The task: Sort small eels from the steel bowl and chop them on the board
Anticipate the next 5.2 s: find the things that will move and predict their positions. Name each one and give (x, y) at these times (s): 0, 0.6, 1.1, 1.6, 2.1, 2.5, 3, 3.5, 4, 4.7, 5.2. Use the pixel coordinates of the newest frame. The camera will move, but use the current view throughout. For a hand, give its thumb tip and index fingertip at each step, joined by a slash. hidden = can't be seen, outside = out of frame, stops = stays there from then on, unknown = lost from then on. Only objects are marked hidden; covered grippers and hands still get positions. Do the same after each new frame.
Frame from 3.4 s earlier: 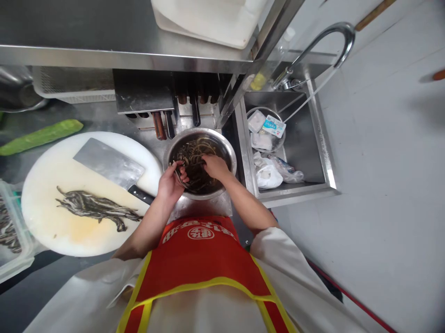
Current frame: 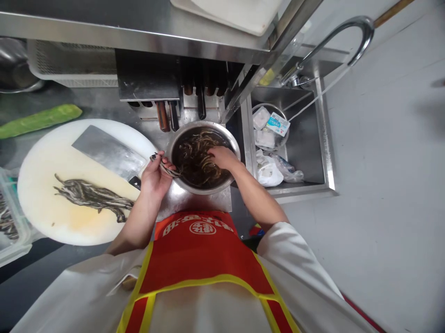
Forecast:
bunch of small eels: (168, 169) (191, 168) (201, 170) (199, 165) (195, 165) (195, 166) (191, 168) (173, 165) (162, 160) (114, 191) (91, 206)
left hand: (160, 153)/(162, 153) (186, 153)/(187, 151) (199, 157)/(200, 156) (196, 152)/(198, 153) (185, 153)/(197, 156) unknown
right hand: (213, 157)/(207, 156) (208, 138)/(208, 139) (211, 129)/(212, 134) (204, 172)/(203, 171) (203, 184)/(197, 177) (200, 179)/(192, 173) (203, 198)/(197, 193) (217, 168)/(212, 168) (203, 176)/(203, 175) (210, 164)/(210, 166) (210, 173)/(210, 171)

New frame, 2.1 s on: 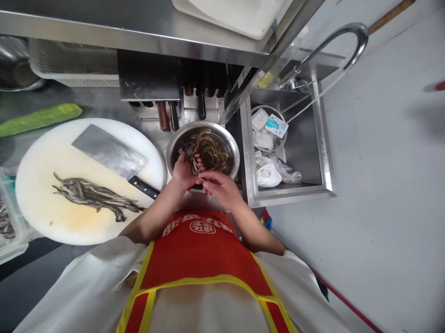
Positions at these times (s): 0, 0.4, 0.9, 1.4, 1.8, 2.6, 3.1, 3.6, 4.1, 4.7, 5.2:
bunch of small eels: (195, 165) (195, 166) (190, 168) (173, 165) (162, 159) (114, 190) (90, 205) (85, 207) (80, 210) (60, 219) (60, 219)
single small eel: hidden hidden hidden hidden hidden (212, 165) (209, 170) (204, 179) (189, 177) (88, 213) (88, 194)
right hand: (202, 183)/(196, 176) (199, 178)/(191, 173) (202, 198)/(196, 193) (216, 168)/(211, 168) (202, 177)/(202, 175) (209, 164)/(209, 166) (209, 172)/(210, 171) (203, 178)/(204, 177) (186, 175)/(187, 171) (86, 221)/(95, 222) (114, 214)/(113, 213)

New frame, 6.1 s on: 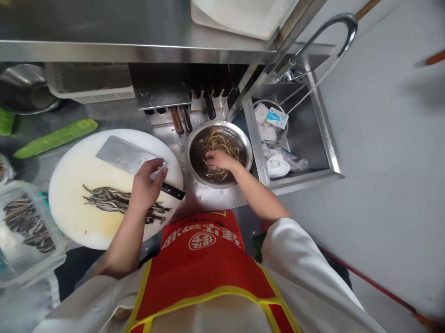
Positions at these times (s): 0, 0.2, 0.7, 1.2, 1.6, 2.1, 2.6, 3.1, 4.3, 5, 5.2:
bunch of small eels: hidden hidden hidden (212, 153) (209, 167) (206, 164) (210, 163) (222, 160) (216, 162) (199, 161) (199, 162)
left hand: (166, 169)/(164, 161) (185, 163)/(183, 157) (212, 154)/(210, 152) (210, 152)/(214, 157) (210, 156)/(208, 158) (206, 155)/(201, 157) (206, 157)/(209, 156) (214, 156)/(220, 155) (212, 152)/(210, 156) (195, 152)/(196, 154) (195, 151)/(197, 153)
right hand: (206, 163)/(203, 159) (222, 155)/(217, 150) (221, 159)/(215, 155) (216, 151)/(214, 153) (209, 176)/(202, 168) (221, 158)/(218, 158) (227, 140)/(229, 140) (235, 146)/(236, 148) (224, 170)/(224, 170) (226, 158)/(220, 159) (227, 161)/(222, 163)

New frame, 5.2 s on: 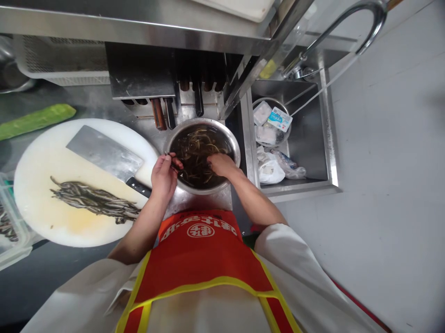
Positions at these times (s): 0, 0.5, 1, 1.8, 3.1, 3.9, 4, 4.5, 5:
bunch of small eels: (175, 166) (192, 158) (195, 162) (165, 162) (165, 167) (196, 168) (200, 166) (196, 166) (190, 166)
left hand: (170, 154)/(174, 156) (190, 149)/(191, 153) (196, 156)/(198, 156) (159, 147)/(161, 149) (161, 155)/(162, 157) (191, 160)/(195, 158) (194, 159)/(198, 157) (191, 155)/(195, 155) (185, 152)/(189, 151)
right hand: (213, 164)/(208, 166) (201, 158)/(197, 159) (194, 154)/(193, 156) (219, 175)/(217, 177) (204, 155)/(203, 154) (214, 142)/(216, 142) (210, 149)/(210, 149) (204, 179)/(199, 177) (204, 182)/(199, 181)

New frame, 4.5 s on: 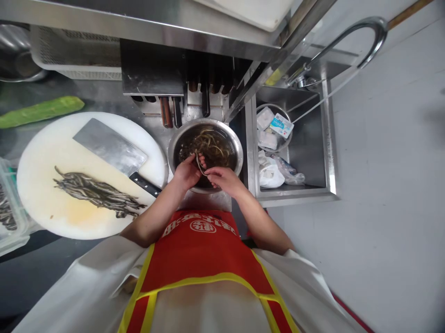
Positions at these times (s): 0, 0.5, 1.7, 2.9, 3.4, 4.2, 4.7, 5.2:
bunch of small eels: (200, 165) (194, 164) (187, 164) (199, 169) (188, 165) (173, 163) (174, 164) (179, 166)
left hand: (195, 154)/(199, 154) (190, 150)/(194, 150) (185, 154)/(190, 155) (199, 158)/(203, 158) (188, 152)/(187, 154) (170, 151)/(168, 153) (172, 153)/(170, 154) (178, 156)/(176, 156)
right hand: (207, 178)/(202, 175) (207, 181)/(201, 180) (210, 143)/(211, 148) (207, 182)/(200, 183) (207, 182)/(199, 181) (184, 163)/(179, 156) (201, 160)/(191, 159) (211, 152)/(206, 152)

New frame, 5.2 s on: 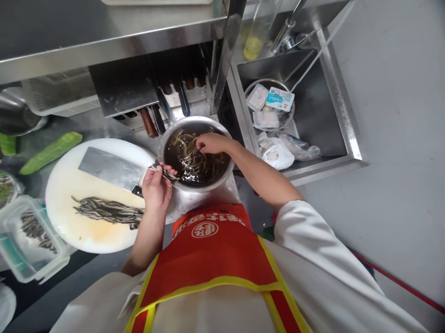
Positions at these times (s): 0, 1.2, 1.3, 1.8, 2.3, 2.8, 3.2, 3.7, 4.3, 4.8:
bunch of small eels: (166, 173) (187, 166) (187, 166) (176, 169) (159, 179) (159, 177) (161, 177) (177, 171) (192, 163) (193, 165)
left hand: (162, 164)/(162, 165) (186, 160)/(188, 158) (188, 160)/(189, 158) (170, 156)/(169, 155) (152, 169)/(151, 169) (155, 167)/(154, 167) (158, 167)/(157, 166) (174, 161)/(173, 159) (187, 157)/(191, 154) (187, 159)/(192, 156)
right hand: (202, 151)/(198, 151) (190, 170)/(187, 175) (190, 171)/(187, 174) (196, 192)/(189, 191) (197, 167)/(193, 167) (179, 162)/(176, 161) (178, 160)/(174, 161) (203, 141)/(198, 139) (192, 149)/(182, 145) (196, 154)/(184, 140)

